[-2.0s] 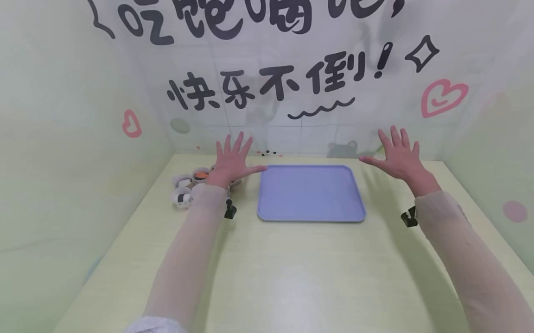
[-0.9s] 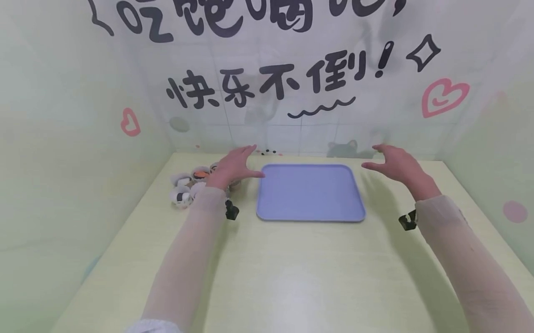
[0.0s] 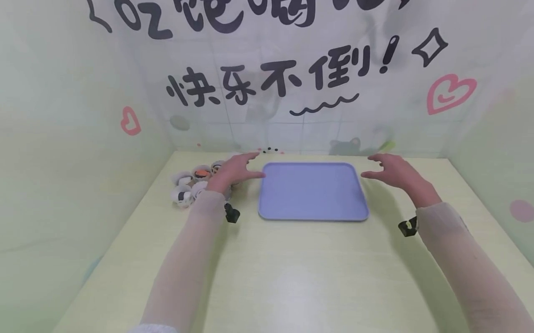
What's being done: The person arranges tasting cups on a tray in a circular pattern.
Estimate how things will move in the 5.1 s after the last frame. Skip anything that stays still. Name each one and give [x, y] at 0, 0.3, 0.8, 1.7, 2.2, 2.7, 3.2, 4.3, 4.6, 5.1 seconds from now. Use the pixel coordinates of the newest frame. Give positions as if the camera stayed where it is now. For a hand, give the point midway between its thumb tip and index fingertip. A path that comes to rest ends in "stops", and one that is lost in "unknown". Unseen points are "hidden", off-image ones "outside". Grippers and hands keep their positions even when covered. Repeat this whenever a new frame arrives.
left hand: [256, 163] [255, 164] [255, 165] [249, 161] [240, 157] [229, 154] [213, 154] [174, 167] [169, 170] [166, 179]
right hand: [357, 168] [354, 171] [350, 179] [347, 190] [347, 193] [347, 196] [345, 200] unknown

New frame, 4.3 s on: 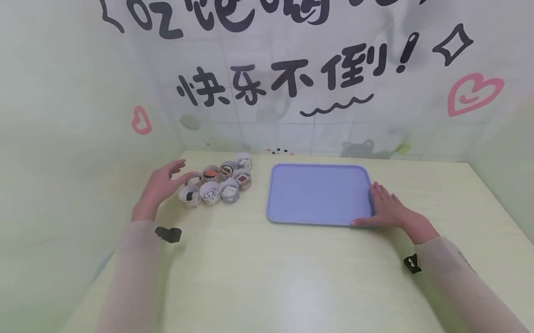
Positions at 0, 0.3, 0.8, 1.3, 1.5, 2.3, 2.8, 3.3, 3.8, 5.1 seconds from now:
white tasting cup with black-banded sushi: [190, 196] [190, 196] [190, 196] [190, 196] [190, 196] [188, 197] [187, 196] [184, 192] [186, 187] [208, 175]
left hand: [183, 167] [178, 170] [175, 178] [178, 190] [180, 193] [179, 195] [177, 194] [174, 190] [175, 185] [198, 172]

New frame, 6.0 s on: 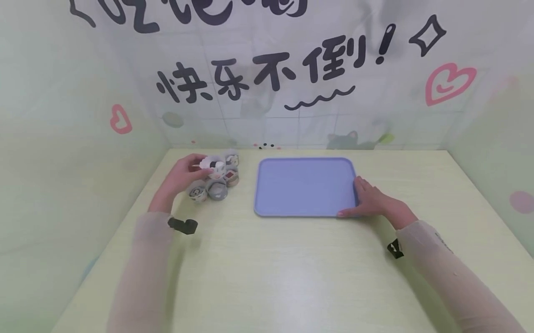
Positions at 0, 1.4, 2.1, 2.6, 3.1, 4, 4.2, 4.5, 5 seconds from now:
white tasting cup with black-banded sushi: [213, 166] [245, 164] [271, 161] [285, 156] [294, 157] [302, 162] stops
left hand: [204, 165] [236, 161] [262, 158] [277, 153] [285, 154] [293, 160] [294, 161] [293, 160] [291, 156]

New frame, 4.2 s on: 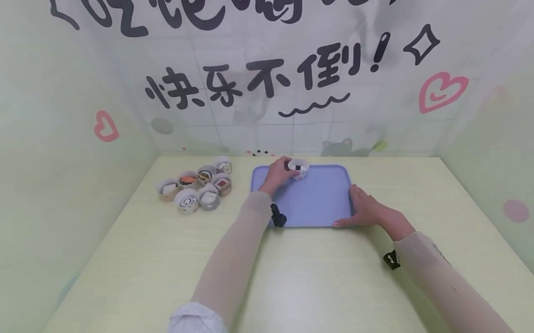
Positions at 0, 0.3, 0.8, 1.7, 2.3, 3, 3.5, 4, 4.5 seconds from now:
left hand: [288, 167] [287, 166] [285, 163] [281, 160] [278, 160] [268, 159] [254, 160] [238, 160] [224, 156]

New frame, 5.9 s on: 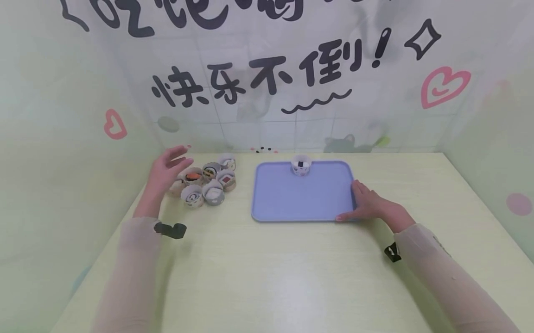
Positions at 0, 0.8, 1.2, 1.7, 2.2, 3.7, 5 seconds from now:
pinkish tasting cup with white sushi: [175, 188] [175, 188] [175, 188] [175, 188] [171, 186] [169, 185] [166, 173]
left hand: [180, 152] [165, 164] [159, 167] [156, 174] [160, 181] [161, 180] [156, 168]

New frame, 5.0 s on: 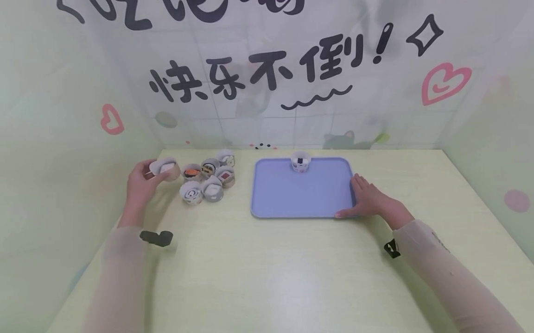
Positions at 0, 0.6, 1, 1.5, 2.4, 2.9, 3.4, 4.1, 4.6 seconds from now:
pinkish tasting cup with white sushi: [164, 169] [172, 166] [179, 162] [192, 160] [230, 161] [245, 160] [255, 162] [267, 163] [280, 165]
left hand: [154, 165] [161, 160] [167, 157] [183, 155] [220, 156] [236, 157] [247, 157] [258, 159] [271, 162]

